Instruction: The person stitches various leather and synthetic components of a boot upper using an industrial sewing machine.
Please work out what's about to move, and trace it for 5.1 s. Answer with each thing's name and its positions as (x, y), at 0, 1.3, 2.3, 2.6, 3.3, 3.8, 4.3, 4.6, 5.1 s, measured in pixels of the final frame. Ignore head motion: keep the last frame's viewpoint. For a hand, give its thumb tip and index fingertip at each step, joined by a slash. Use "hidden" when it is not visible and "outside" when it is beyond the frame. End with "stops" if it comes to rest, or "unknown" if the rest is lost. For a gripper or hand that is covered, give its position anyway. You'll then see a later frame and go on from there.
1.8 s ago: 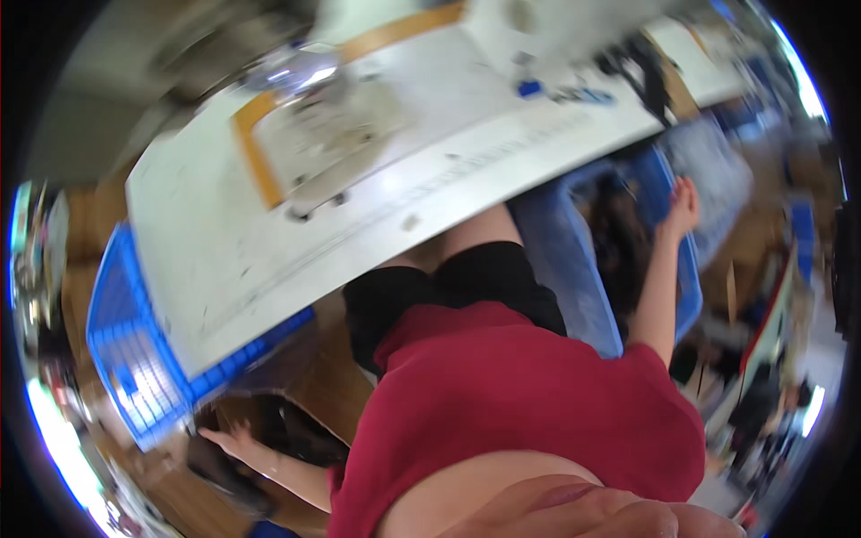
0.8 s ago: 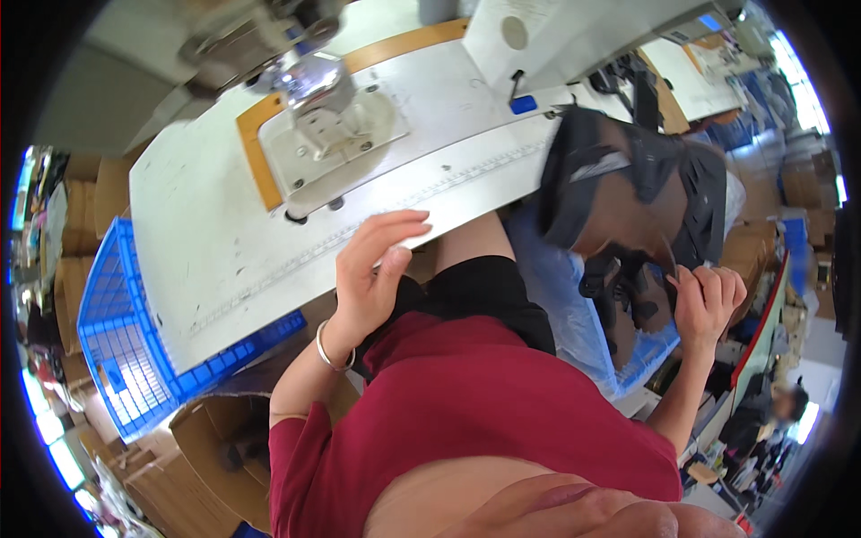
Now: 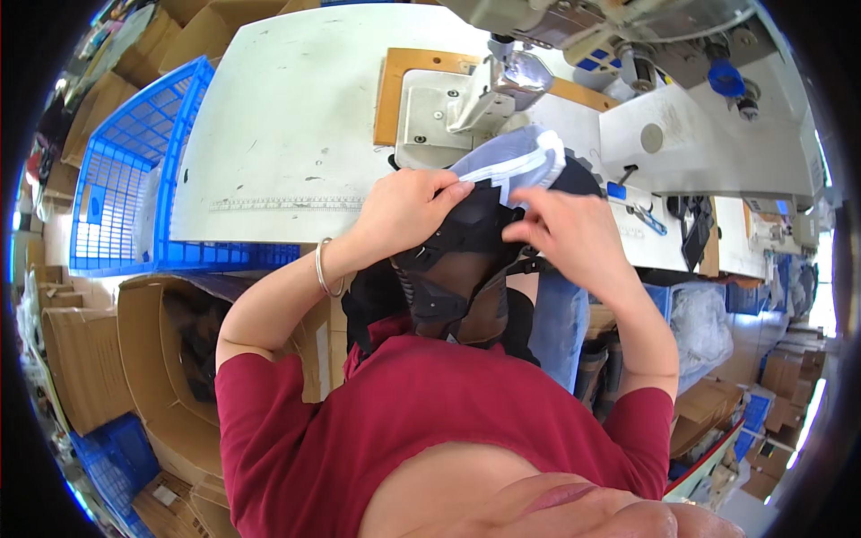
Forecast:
brown and black boot upper: (468, 256) (467, 272) (478, 262) (465, 217) (443, 186) (435, 184) (422, 185) (410, 176) (406, 169)
left hand: (467, 187)/(450, 198) (482, 193)/(463, 197) (506, 174)/(495, 174) (510, 105)/(496, 112) (497, 63)/(496, 60) (487, 50)/(504, 33) (484, 39)/(497, 34) (477, 30)/(490, 26) (477, 22)/(488, 18)
right hand: (510, 236)/(526, 210) (568, 264)/(543, 228) (545, 171)/(545, 173) (546, 111)/(542, 90) (544, 79)/(537, 64) (568, 119)/(577, 89) (523, 126)/(510, 103) (517, 135)/(511, 103) (514, 132)/(507, 105)

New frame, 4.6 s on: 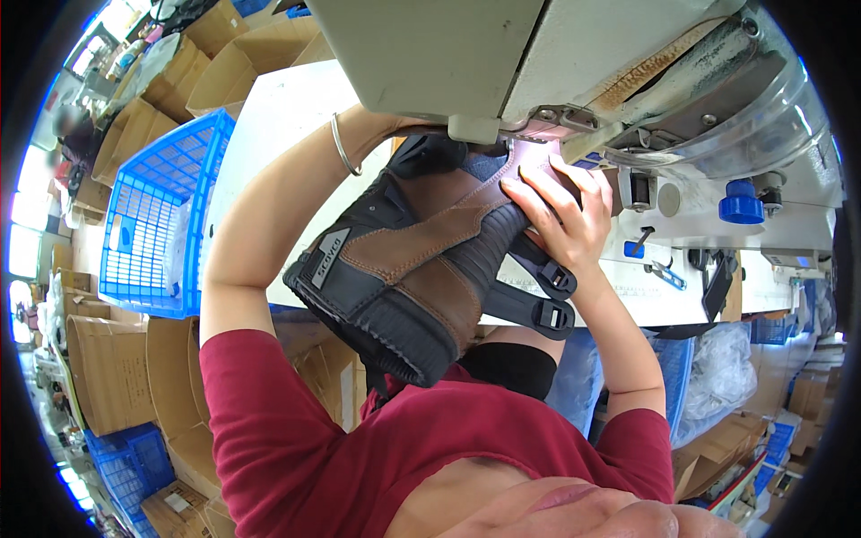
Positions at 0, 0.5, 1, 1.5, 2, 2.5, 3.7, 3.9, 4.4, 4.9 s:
brown and black boot upper: (420, 249) (418, 241) (418, 242) (422, 242) (417, 237) (425, 244) (461, 256) (457, 254) (473, 251) (499, 249)
right hand: (518, 219)/(511, 185) (517, 213)/(508, 186) (517, 210)/(510, 187) (516, 212)/(511, 185) (519, 206)/(503, 178) (515, 213)/(514, 180) (540, 206)/(526, 175) (542, 207)/(524, 177) (551, 197)/(533, 169) (560, 191)/(549, 154)

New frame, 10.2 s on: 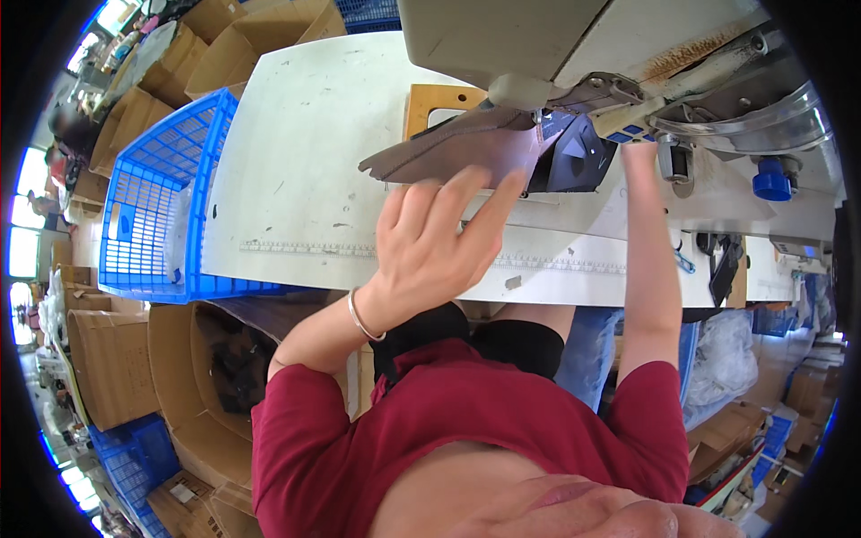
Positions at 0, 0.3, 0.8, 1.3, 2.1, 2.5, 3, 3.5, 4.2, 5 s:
brown and black boot upper: (518, 151) (513, 151) (533, 152) (526, 147) (521, 155) (522, 153) (518, 151) (451, 167) (536, 147) (525, 149)
left hand: (468, 209)/(499, 189) (489, 186)/(517, 167) (488, 167)/(526, 142) (487, 163)/(525, 141) (511, 173)/(528, 147) (509, 172)/(526, 146) (515, 167)/(532, 144) (502, 176)/(519, 149) (509, 165)/(540, 141) (504, 170)/(518, 146)
right hand: (617, 108)/(631, 93) (543, 192)/(563, 126) (613, 141)/(604, 152) (555, 169)/(570, 127) (568, 147)/(580, 139) (560, 155)/(576, 133) (823, 276)/(823, 268) unknown

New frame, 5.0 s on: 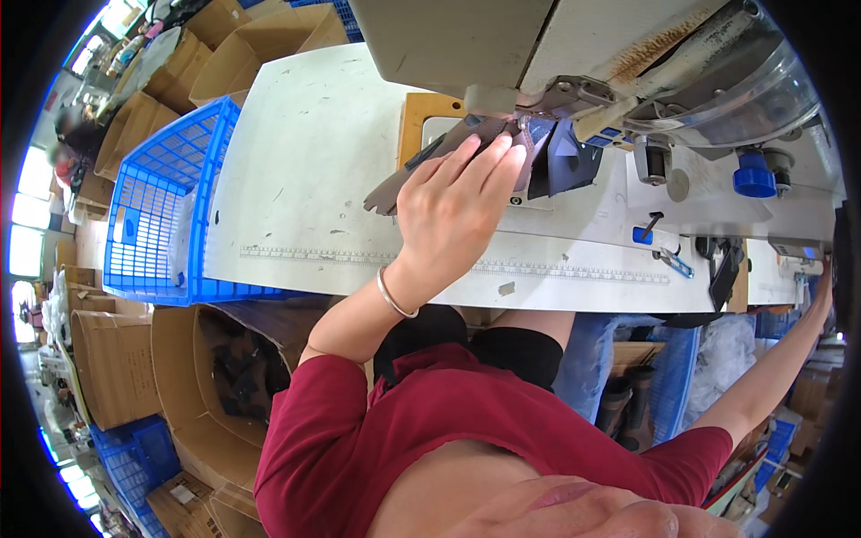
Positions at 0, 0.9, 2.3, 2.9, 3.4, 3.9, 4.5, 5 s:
brown and black boot upper: (511, 156) (510, 156) (509, 158) (507, 158) (506, 154) (508, 144) (504, 141) (432, 121)
left hand: (492, 178)/(504, 153) (484, 176)/(516, 149) (504, 170)/(513, 158) (499, 166)/(509, 154) (499, 158)/(510, 147) (481, 145)/(495, 136) (461, 146)/(474, 117) (446, 98)/(433, 89)

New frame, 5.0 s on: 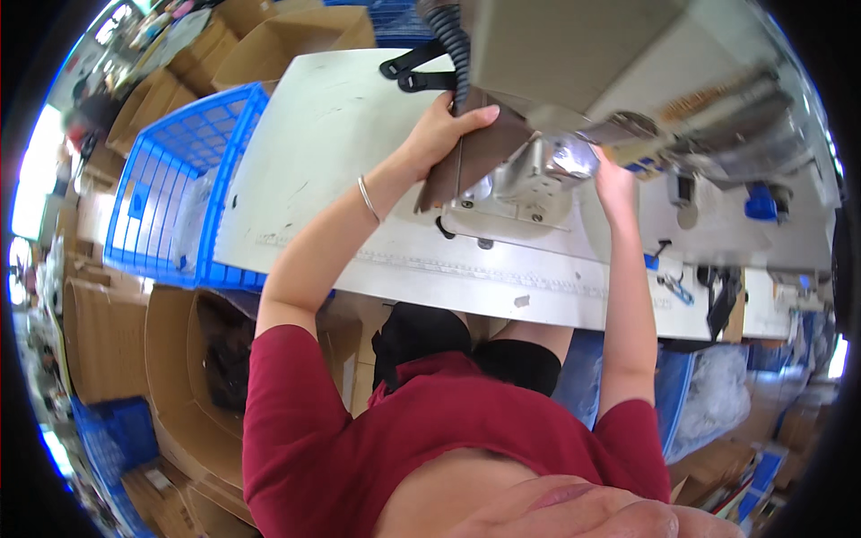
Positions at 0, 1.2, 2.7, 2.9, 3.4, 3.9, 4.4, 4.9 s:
brown and black boot upper: hidden (608, 439) (713, 376) (514, 346) (460, 310) (464, 315) (484, 314) (460, 330)
left hand: (492, 114)/(477, 104) (443, 289)/(447, 280) (425, 280)/(432, 289) (415, 297)/(420, 292) (414, 327)/(384, 282) (486, 237)/(484, 230) (468, 253)/(447, 261) (476, 262)/(458, 260)
right hand: (593, 151)/(592, 146) (628, 441)/(630, 437) (701, 512)/(735, 486) (538, 425)/(525, 418) (540, 263)/(549, 223) (524, 285)/(540, 282) (432, 337)/(437, 328) (535, 290)/(541, 290)

